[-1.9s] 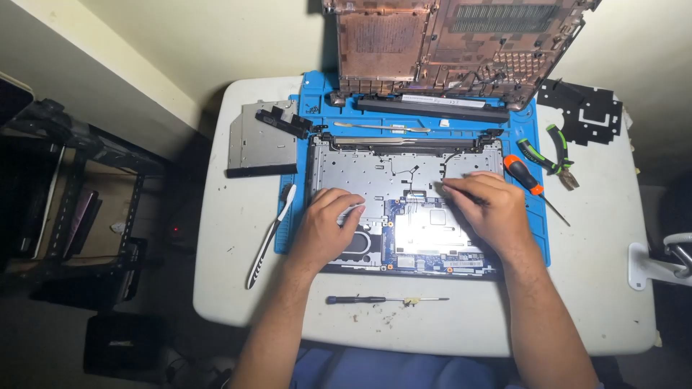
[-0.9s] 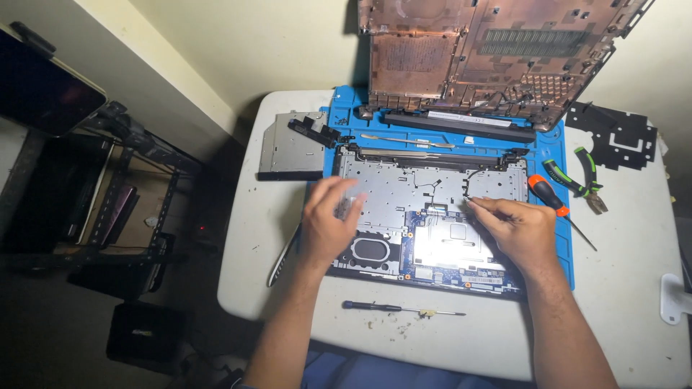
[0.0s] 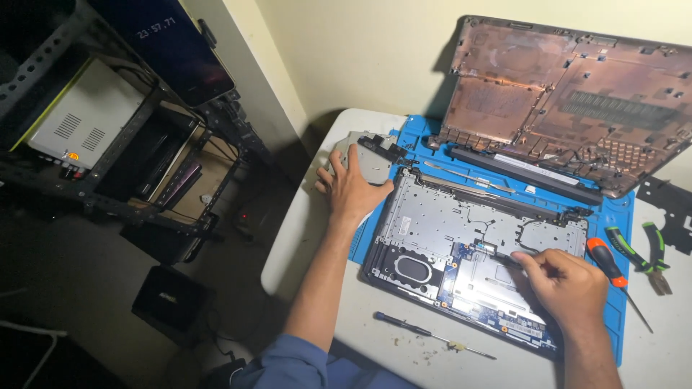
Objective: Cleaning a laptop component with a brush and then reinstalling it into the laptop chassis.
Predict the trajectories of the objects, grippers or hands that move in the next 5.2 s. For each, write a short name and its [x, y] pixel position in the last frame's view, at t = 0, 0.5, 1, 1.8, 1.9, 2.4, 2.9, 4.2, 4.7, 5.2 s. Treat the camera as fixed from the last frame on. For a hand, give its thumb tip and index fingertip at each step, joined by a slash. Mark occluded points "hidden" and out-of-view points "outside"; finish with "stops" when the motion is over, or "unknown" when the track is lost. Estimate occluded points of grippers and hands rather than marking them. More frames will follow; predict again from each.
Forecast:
silver optical disc drive: [365, 161] [359, 175] [358, 200] [519, 234] [514, 240] [495, 242] [524, 234] [467, 247] [493, 234] [523, 232]
white toothbrush: [352, 236] [352, 236] [352, 236] [352, 236] [352, 236] [352, 236] [352, 236] [445, 275] [417, 251] [442, 273]
thin dark-handled precision screwdriver: [432, 335] [432, 335] [432, 335] [438, 339] [436, 338] [413, 261] [435, 336] [440, 333] stops
left hand: [392, 182]/[354, 148] [380, 200]/[349, 163] [368, 227]/[345, 190] [429, 354]/[433, 332] [418, 334]/[428, 332] [395, 264]/[400, 254] [419, 324]/[426, 330] [427, 268]/[446, 279] [380, 242]/[412, 253] [410, 268]/[443, 272]
right hand: [517, 253]/[534, 272] [520, 252]/[534, 270] [525, 255]/[534, 263] [538, 245]/[559, 222] [535, 249]/[556, 226] [528, 250]/[533, 225] [559, 245]/[568, 220] [514, 254]/[506, 226] [540, 247]/[530, 218] [571, 251]/[555, 228]

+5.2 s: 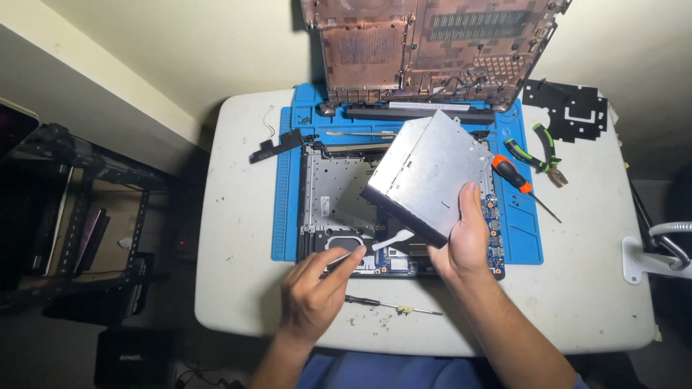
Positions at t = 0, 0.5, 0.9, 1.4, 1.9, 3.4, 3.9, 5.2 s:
silver optical disc drive: [429, 178] [434, 182] [421, 180] [433, 190] [410, 206] [429, 203] [423, 199] [395, 218]
white toothbrush: [362, 251] [346, 225] [380, 248] [348, 230] [348, 222] [348, 213] [352, 228] [332, 225]
left hand: [332, 256]/[362, 249] [334, 233]/[343, 220] [359, 250]/[383, 245] [336, 250]/[342, 232] [334, 236]/[341, 218] [332, 228]/[340, 207] [343, 245]/[344, 220] [314, 237]/[327, 221]
right hand: [473, 184]/[457, 163] [471, 187]/[465, 169] [462, 194]/[465, 180] [469, 206]/[483, 182] [413, 221]/[447, 189] [424, 221]/[435, 199] [418, 218]/[441, 202] [397, 235]/[382, 245]

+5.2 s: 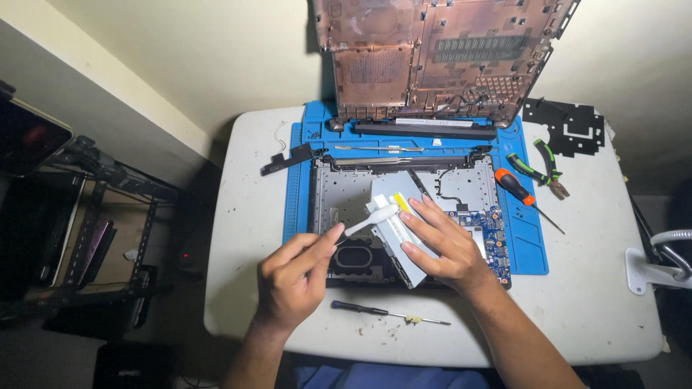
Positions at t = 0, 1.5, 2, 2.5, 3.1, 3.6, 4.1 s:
silver optical disc drive: [405, 227] [383, 243] [379, 242] [385, 241] [379, 244] [381, 243] [378, 249]
white toothbrush: [346, 232] [318, 221] [323, 217] [335, 212] [329, 215] [334, 219] [354, 221]
left hand: [328, 244]/[341, 229] [298, 229]/[313, 223] [303, 224]/[322, 222] [311, 221]/[333, 216] [308, 228]/[329, 218] [320, 230]/[337, 221] [333, 227]/[356, 220]
right hand: [407, 243]/[393, 252] [406, 231]/[396, 217] [400, 234]/[391, 216] [405, 231]/[395, 212] [399, 236]/[390, 215] [401, 234]/[392, 213] [393, 243]/[383, 217]

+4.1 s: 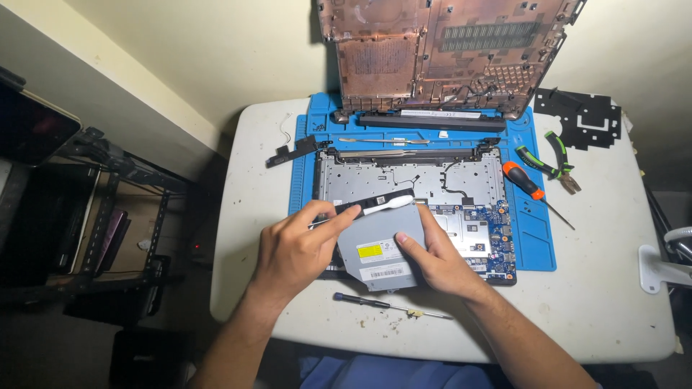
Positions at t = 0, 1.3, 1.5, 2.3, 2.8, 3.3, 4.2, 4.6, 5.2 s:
silver optical disc drive: [381, 242] [388, 238] [389, 236] [413, 225] [428, 215] [411, 224] [405, 224] [403, 223] [399, 226]
white toothbrush: [357, 214] [385, 205] [375, 202] [315, 202] [296, 197] [313, 196] [328, 199] [346, 194] [337, 193]
left hand: [335, 219]/[358, 213] [357, 214]/[386, 207] [346, 214]/[376, 204] [301, 206]/[316, 195] [283, 205]/[295, 193] [292, 202]/[313, 194] [311, 206]/[328, 198] [322, 200]/[342, 195] [315, 200]/[336, 190]
right hand: [396, 237]/[387, 210] [404, 236]/[397, 213] [409, 232]/[402, 209] [438, 212]/[431, 197] [455, 201]/[450, 186] [436, 208]/[431, 196] [429, 216]/[423, 197] [430, 216]/[423, 196] [424, 218]/[416, 198]

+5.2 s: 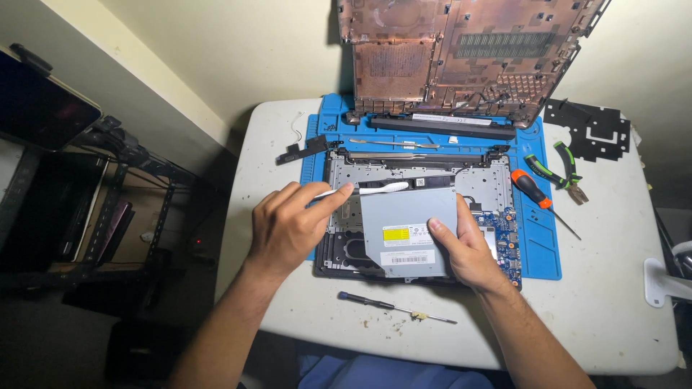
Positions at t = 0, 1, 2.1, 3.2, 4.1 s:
white toothbrush: [350, 191] [355, 199] [341, 194] [341, 198] [342, 203]

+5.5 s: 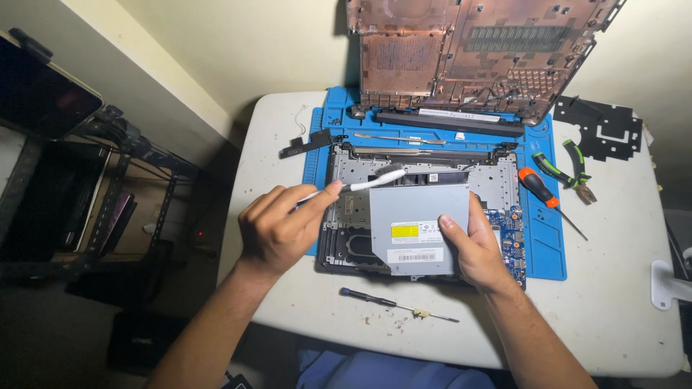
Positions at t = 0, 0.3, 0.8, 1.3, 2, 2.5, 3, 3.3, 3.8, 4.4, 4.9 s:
silver optical disc drive: [419, 225] [418, 224] [415, 226] [415, 227] [410, 230] [432, 213] [444, 207] [452, 208] [486, 224] [475, 230] [486, 222]
white toothbrush: [344, 189] [340, 194] [341, 196] [341, 196] [390, 191] [375, 224] [387, 244] [348, 190] [423, 241] [465, 252] [420, 238]
left hand: [320, 193]/[343, 188] [326, 194]/[340, 188] [328, 200]/[337, 197] [329, 202]/[342, 194] [372, 195]/[392, 192] [356, 229]/[374, 225] [372, 248]/[388, 243] [336, 200]/[343, 185] [412, 248]/[420, 236] [439, 267]/[461, 251] [396, 254]/[417, 237]
right hand: [446, 215]/[439, 197] [445, 215]/[440, 197] [443, 218]/[436, 198] [442, 218]/[434, 201] [428, 225]/[424, 203] [478, 201]/[455, 182] [493, 200]/[472, 176] [492, 196]/[461, 184] [536, 203]/[444, 172] [538, 240]/[498, 177] [555, 218]/[491, 161]

